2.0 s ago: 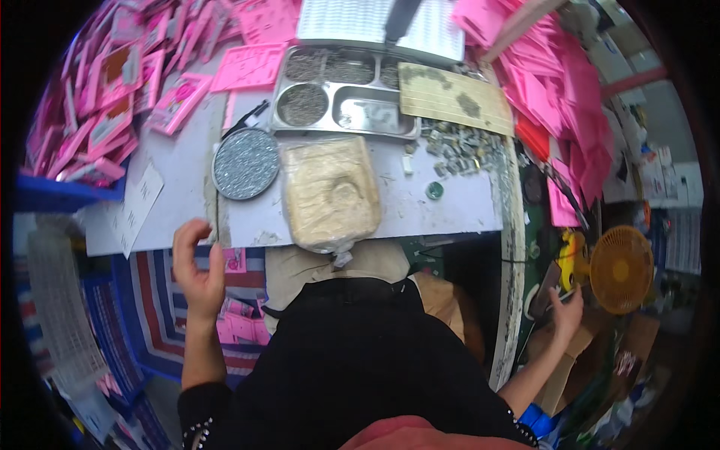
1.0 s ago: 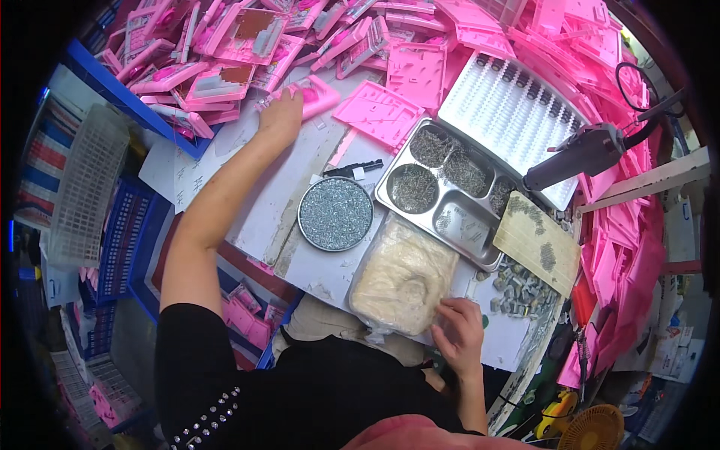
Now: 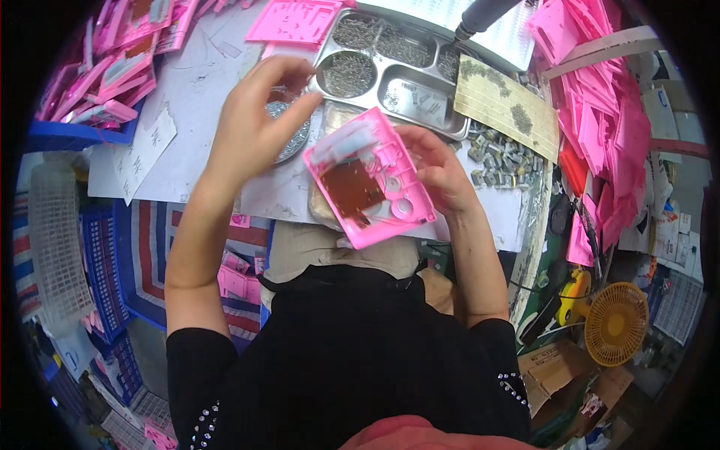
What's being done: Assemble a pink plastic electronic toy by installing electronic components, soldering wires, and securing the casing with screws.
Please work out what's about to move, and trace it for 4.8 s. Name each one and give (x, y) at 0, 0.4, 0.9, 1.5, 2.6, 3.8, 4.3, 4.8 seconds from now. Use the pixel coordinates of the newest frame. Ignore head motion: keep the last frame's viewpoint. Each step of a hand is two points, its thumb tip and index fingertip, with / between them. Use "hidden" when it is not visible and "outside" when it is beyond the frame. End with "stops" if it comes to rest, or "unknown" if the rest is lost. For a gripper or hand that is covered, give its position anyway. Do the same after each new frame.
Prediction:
pink toy casing with circuit board: (369, 180) (361, 161) (363, 164) (364, 161) (364, 165) (364, 167) (365, 170) (372, 162)
white plastic latch: (444, 163) (444, 163) (444, 163) (444, 163) (444, 163) (444, 163) (445, 164) (463, 175)
left hand: (325, 111)/(317, 86) (325, 214)/(326, 203) (345, 222)/(345, 214) (346, 228)/(350, 217) (325, 227)/(326, 217) (325, 228)/(324, 217) (315, 236)/(323, 216) (429, 115)/(427, 112)
right hand: (416, 174)/(393, 131) (395, 184)/(399, 162) (393, 157)/(400, 156) (365, 227)/(365, 201) (501, 82)/(502, 80) (389, 207)/(390, 195) (446, 176)/(449, 165) (464, 178)/(468, 162)

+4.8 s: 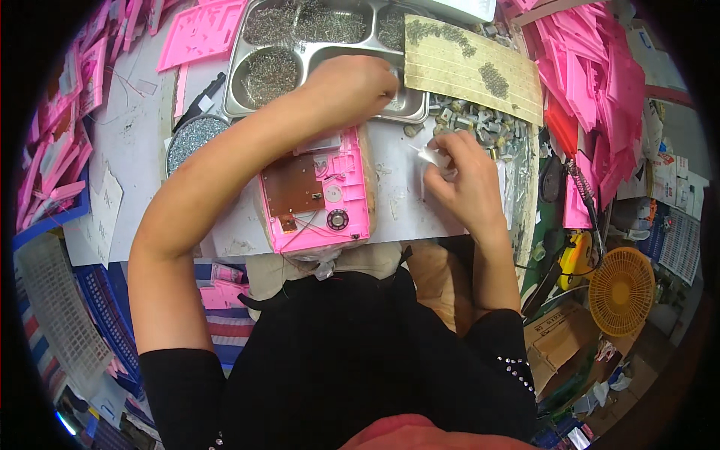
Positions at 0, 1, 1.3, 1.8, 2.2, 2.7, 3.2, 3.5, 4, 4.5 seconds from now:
white plastic latch: (433, 159) (436, 191) (366, 224) (386, 232) (400, 205) (347, 193) (343, 193) (333, 191) (345, 194) (345, 194)
left hand: (380, 98)/(377, 93) (371, 126)/(376, 114) (335, 222)/(350, 221) (340, 206)/(346, 196) (346, 170)/(338, 161) (310, 183)/(306, 177) (314, 183)/(309, 179) (315, 185)/(310, 175) (330, 226)/(339, 199) (336, 226)/(348, 195)
right hand: (433, 166)/(435, 147) (438, 204)/(446, 183) (385, 235)/(384, 218) (392, 243)/(386, 220) (402, 222)/(404, 198) (369, 199)/(362, 186) (362, 196)/(357, 185) (350, 200)/(344, 190) (422, 141)/(417, 129) (425, 137)/(417, 124)

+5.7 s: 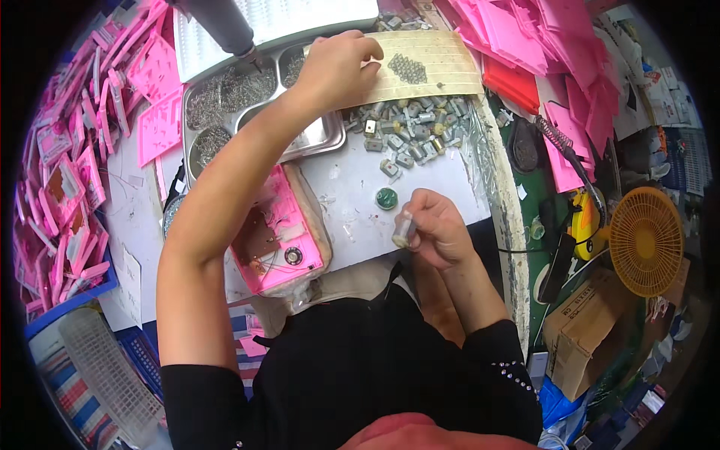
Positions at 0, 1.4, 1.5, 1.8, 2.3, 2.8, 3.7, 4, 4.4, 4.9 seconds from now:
small metal solenoid: (404, 229) (354, 237) (326, 255) (318, 251) (316, 269) (302, 275) (316, 217) (282, 208) (283, 206) (271, 214)
left hand: (377, 64)/(375, 58) (319, 265)/(318, 254) (319, 267)/(312, 247) (318, 267)/(307, 248) (307, 272)/(297, 266) (303, 272)/(291, 267) (277, 235)/(271, 231) (276, 241)/(268, 239) stops
right hand: (416, 215)/(411, 214) (361, 255)/(347, 215) (338, 271)/(320, 232) (330, 266)/(313, 231) (319, 277)/(308, 257) (316, 278)/(299, 266) (335, 226)/(322, 206) (301, 208)/(294, 193) (302, 207)/(295, 192) (283, 212)/(278, 207)

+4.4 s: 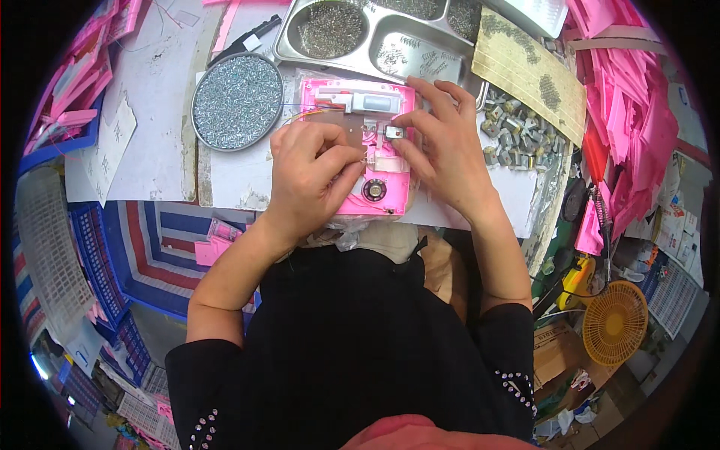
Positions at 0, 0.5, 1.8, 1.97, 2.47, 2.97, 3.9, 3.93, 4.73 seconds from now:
gray electric screwdriver: hidden hidden (497, 91) (504, 90) (505, 80) (510, 75) (507, 69) stops
left hand: (356, 166)/(356, 159) (357, 170)/(358, 159) (364, 183)/(365, 141) (359, 184)/(362, 142) (362, 183)/(369, 136) (361, 157)/(356, 138) (360, 143)/(360, 133) (360, 143)/(359, 132) (362, 142)/(361, 126)
right hand: (400, 142)/(404, 124) (386, 138)/(388, 129) (368, 102)/(402, 63) (369, 101)/(404, 63) (378, 84)/(406, 53) (387, 82)/(416, 53) (382, 77)/(405, 55) (384, 76)/(408, 54) (381, 78)/(401, 56)

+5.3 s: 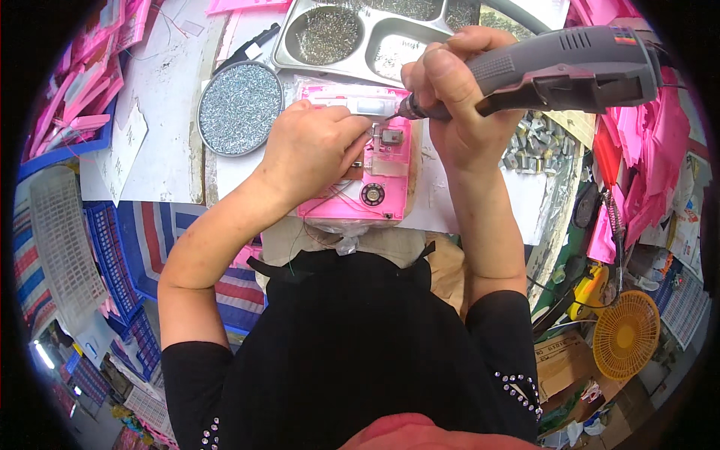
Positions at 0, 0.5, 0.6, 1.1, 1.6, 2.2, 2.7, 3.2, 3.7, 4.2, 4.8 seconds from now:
gray electric screwdriver: (546, 70) (562, 80) (564, 81) (565, 82) (585, 93) (583, 89) (586, 31) outside stops
left hand: (363, 137)/(361, 130) (362, 135)/(354, 134) (363, 135)/(354, 134) (346, 146)/(344, 137) (332, 156)/(353, 133) (345, 160)/(363, 132) (297, 120)/(296, 93) (310, 148)/(305, 142) (301, 162)/(297, 155) (376, 167)/(391, 142) (380, 162)/(395, 140)
right hand: (432, 61)/(459, 38) (452, 68)/(479, 42) (455, 66)/(481, 41) (437, 70)/(473, 49) (466, 67)/(499, 53) (469, 71)/(500, 51) (513, 23)/outside (446, 89)/(493, 58) (425, 129)/(431, 119) (406, 136)/(420, 141) (412, 139)/(415, 140)

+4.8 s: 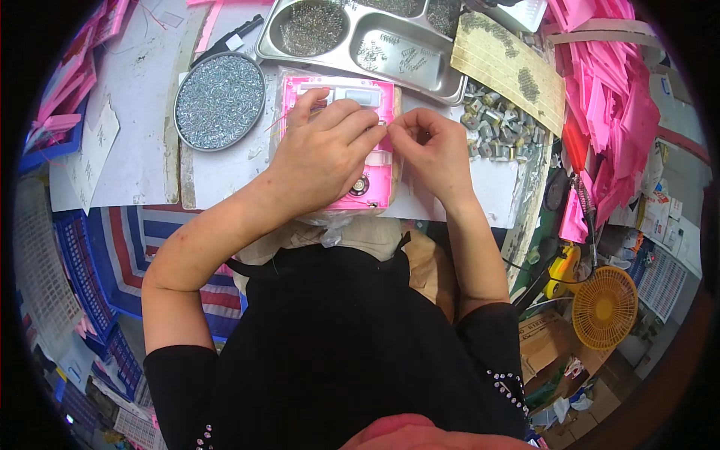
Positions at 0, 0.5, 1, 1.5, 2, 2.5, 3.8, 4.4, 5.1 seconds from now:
gray electric screwdriver: outside outside outside outside outside outside outside outside (565, 46)
left hand: (361, 152)/(377, 130) (361, 152)/(377, 129) (357, 151)/(379, 128) (290, 149)/(300, 131) (254, 166)/(258, 150) (299, 134)/(295, 116) (351, 132)/(359, 121) (353, 123)/(359, 116) (368, 129)/(369, 121)
right hand: (392, 130)/(394, 131) (392, 134)/(395, 137) (391, 146)/(393, 134) (388, 130)/(393, 131) (390, 132)/(396, 128) (354, 116)/(357, 99) (372, 138)/(375, 125) (392, 129)/(391, 113) (514, 42)/outside

